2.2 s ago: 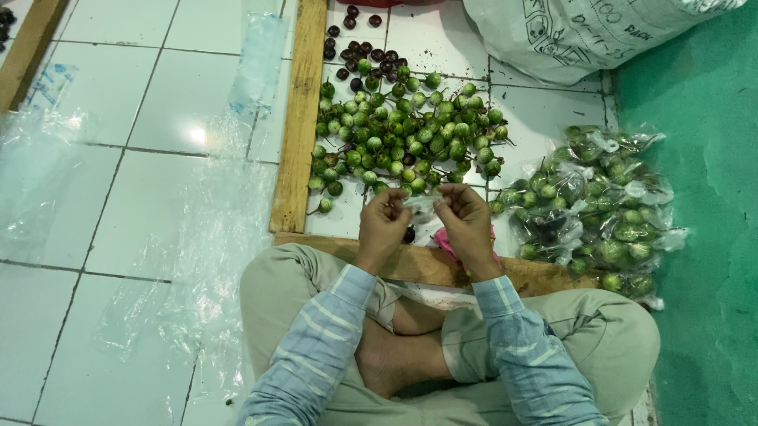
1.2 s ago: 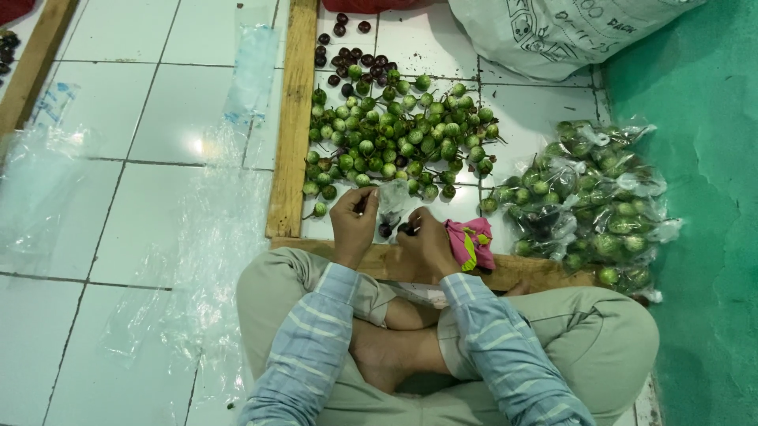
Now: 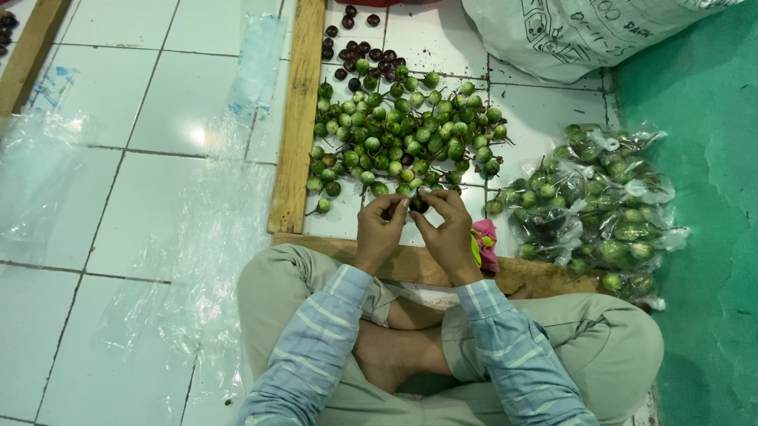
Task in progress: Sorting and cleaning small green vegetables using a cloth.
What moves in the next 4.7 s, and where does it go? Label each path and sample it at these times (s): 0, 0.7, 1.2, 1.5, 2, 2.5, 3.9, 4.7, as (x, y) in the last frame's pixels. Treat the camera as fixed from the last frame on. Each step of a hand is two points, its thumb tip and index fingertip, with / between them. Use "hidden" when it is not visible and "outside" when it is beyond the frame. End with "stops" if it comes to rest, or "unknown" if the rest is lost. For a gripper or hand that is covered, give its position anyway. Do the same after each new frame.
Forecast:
small clear plastic bag: (413, 207) (419, 211) (418, 207) (415, 205) (409, 205) (389, 197) (414, 222) (417, 214)
dark purple round eggplant: (391, 230) (391, 230) (391, 230) (391, 230) (391, 230) (387, 231) (414, 215) hidden
left hand: (405, 198)/(408, 199) (414, 202)/(417, 201) (404, 207)/(407, 198) (397, 202)/(402, 191) (388, 202)/(395, 190) (368, 196)/(377, 186) (406, 205)/(411, 205) (416, 218)/(410, 214)
right hand: (412, 212)/(419, 195) (416, 219)/(428, 204) (435, 213)/(433, 196) (433, 208)/(438, 188) (449, 195)/(434, 203) (395, 245)/(383, 228) (417, 210)/(420, 209) (432, 220)/(425, 202)

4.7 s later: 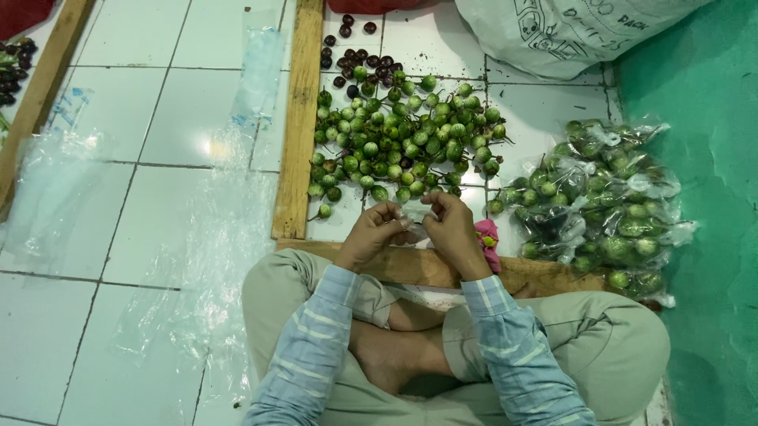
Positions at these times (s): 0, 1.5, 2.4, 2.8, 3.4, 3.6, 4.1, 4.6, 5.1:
small clear plastic bag: (413, 217) (431, 261) (459, 287) (445, 298) (517, 317) (523, 346) (446, 265) (440, 256) (436, 260)
left hand: (412, 220)/(406, 216) (414, 238)/(421, 231) (443, 257)/(447, 271) (436, 307)/(432, 302) (478, 306)/(484, 299) (463, 321)/(468, 317) (427, 243)/(433, 239) (419, 249)/(422, 243) (412, 247)/(415, 252)
right hand: (428, 222)/(422, 204) (435, 253)/(440, 218) (468, 277)/(468, 230) (464, 284)/(445, 287) (457, 273)/(461, 283) (453, 313)/(443, 306) (434, 248)/(431, 231) (430, 260)/(422, 236) (430, 253)/(426, 239)

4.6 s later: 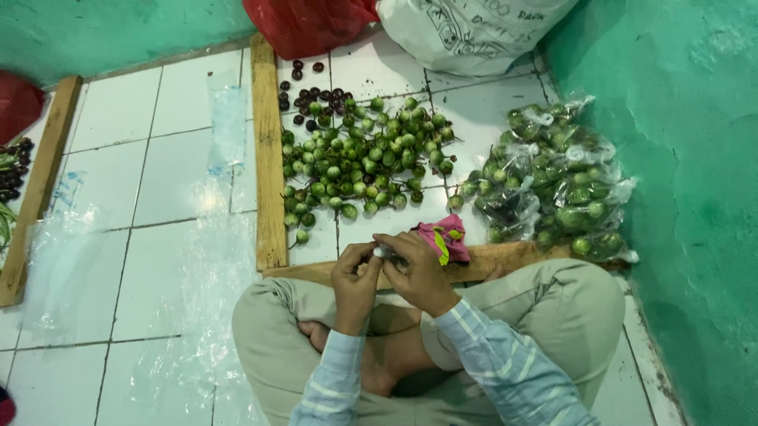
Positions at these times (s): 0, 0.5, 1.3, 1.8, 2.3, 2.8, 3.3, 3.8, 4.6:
small clear plastic bag: (384, 253) (386, 259) (407, 250) (494, 163) (534, 141) (525, 136) stops
pink and yellow cloth: (443, 240) (443, 240) (443, 240) (443, 240) (443, 240) (437, 243) (420, 245) (406, 238) (445, 230)
left hand: (377, 253)/(378, 247) (376, 253)/(379, 257) (414, 261)/(407, 241) (478, 151)/(471, 151) (520, 163)/(523, 153) (442, 268)/(426, 228) (396, 252)/(398, 245) (412, 260)/(390, 219) (427, 223)/(423, 215)
right hand: (386, 261)/(373, 240) (385, 254)/(379, 242) (419, 224)/(423, 230) (526, 135)/(528, 137) (557, 143)/(560, 142) (504, 154)/(505, 153) (426, 240)/(441, 227) (416, 234)/(417, 238) (427, 233)/(435, 233)

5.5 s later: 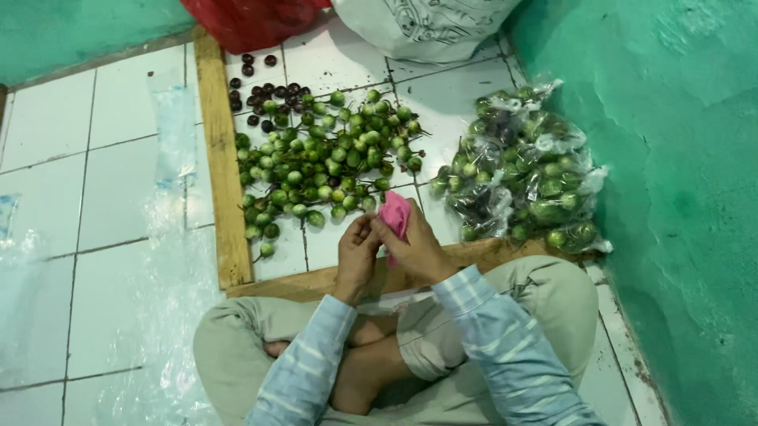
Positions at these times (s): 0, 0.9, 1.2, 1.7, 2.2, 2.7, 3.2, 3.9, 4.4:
pink and yellow cloth: (394, 218) (319, 254) (349, 251) (336, 249) (343, 240) (342, 243) (329, 258) (325, 258) (353, 246)
small green round eggplant: (372, 230) hidden hidden hidden (346, 245) (356, 257) hidden hidden (359, 261)
left hand: (382, 226)/(377, 216) (343, 244)/(343, 237) (349, 242)/(350, 236) (344, 243)/(348, 243) (331, 242)/(342, 234) (368, 264)/(369, 242) (358, 267)/(344, 239) (350, 250)/(353, 246) (360, 259)/(355, 256)
right hand: (374, 222)/(392, 215) (322, 227)/(320, 231) (358, 230)/(360, 237) (336, 252)/(342, 228) (348, 229)/(352, 229) (350, 247)/(349, 224) (337, 267)/(344, 225) (336, 257)/(342, 233) (356, 226)/(365, 225)

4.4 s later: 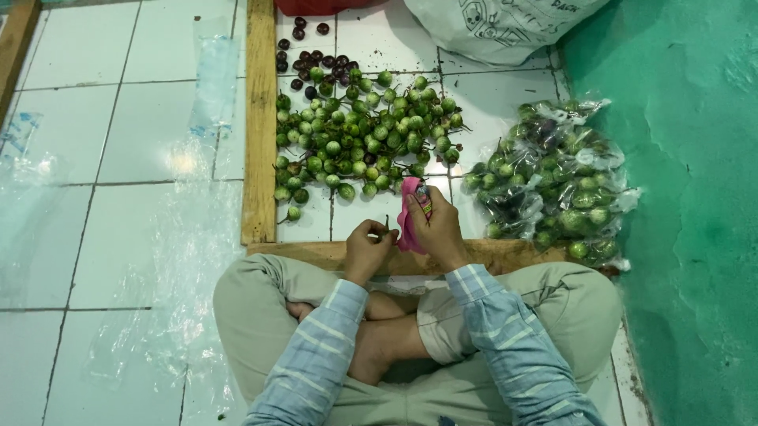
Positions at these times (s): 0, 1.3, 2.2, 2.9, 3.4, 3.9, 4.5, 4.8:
pink and yellow cloth: (412, 213) (448, 185) (441, 187) (388, 213) (405, 213) (403, 219) (410, 208) (415, 196)
small green round eggplant: (346, 191) (346, 191) (349, 198) (370, 202) (394, 207) (394, 208) (394, 210) (385, 200)
left hand: (392, 234)/(386, 231) (364, 205)/(353, 201) (346, 189)/(343, 199) (391, 218)/(386, 198) (391, 213)/(396, 199) (391, 216)/(392, 200) (387, 208)/(394, 199) (371, 206)/(376, 196)
right hand: (406, 198)/(411, 200) (488, 156)/(464, 173) (481, 164)/(460, 167) (378, 217)/(384, 184) (406, 183)/(403, 202) (387, 209)/(393, 188) (405, 188)/(402, 182) (430, 180)/(421, 178)

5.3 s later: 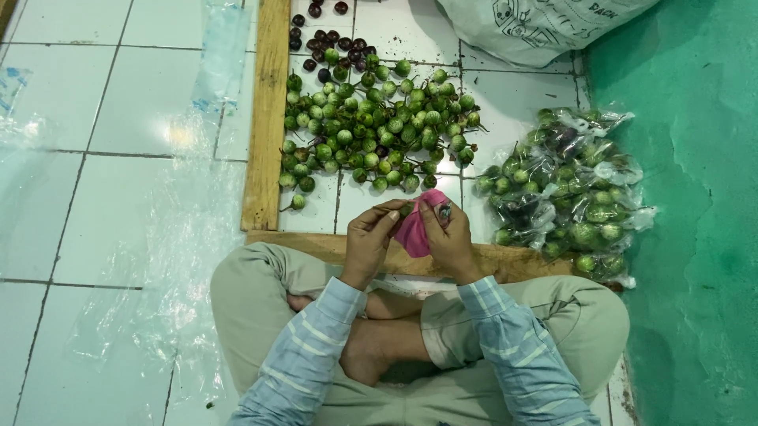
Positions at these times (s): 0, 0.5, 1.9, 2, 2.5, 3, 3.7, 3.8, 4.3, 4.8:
pink and yellow cloth: (423, 222) (409, 223) (415, 220) (416, 227) (427, 213) (419, 226) (414, 227) (416, 225) (411, 228) (430, 208)
left hand: (400, 212)/(404, 206) (388, 209)/(395, 202) (404, 224)/(407, 195) (407, 227)/(411, 198) (394, 207)/(403, 199) (404, 214)/(405, 197) (403, 214)/(407, 206) (403, 213)/(407, 204) (396, 208)/(402, 197) (409, 225)/(396, 197)
right hand: (422, 204)/(422, 223) (398, 220)/(405, 201) (408, 213)/(405, 195) (411, 210)/(408, 215) (426, 191)/(425, 201) (414, 205)/(415, 212) (404, 211)/(409, 211) (413, 205)/(413, 213) (398, 219)/(404, 208) (429, 197)/(445, 175)

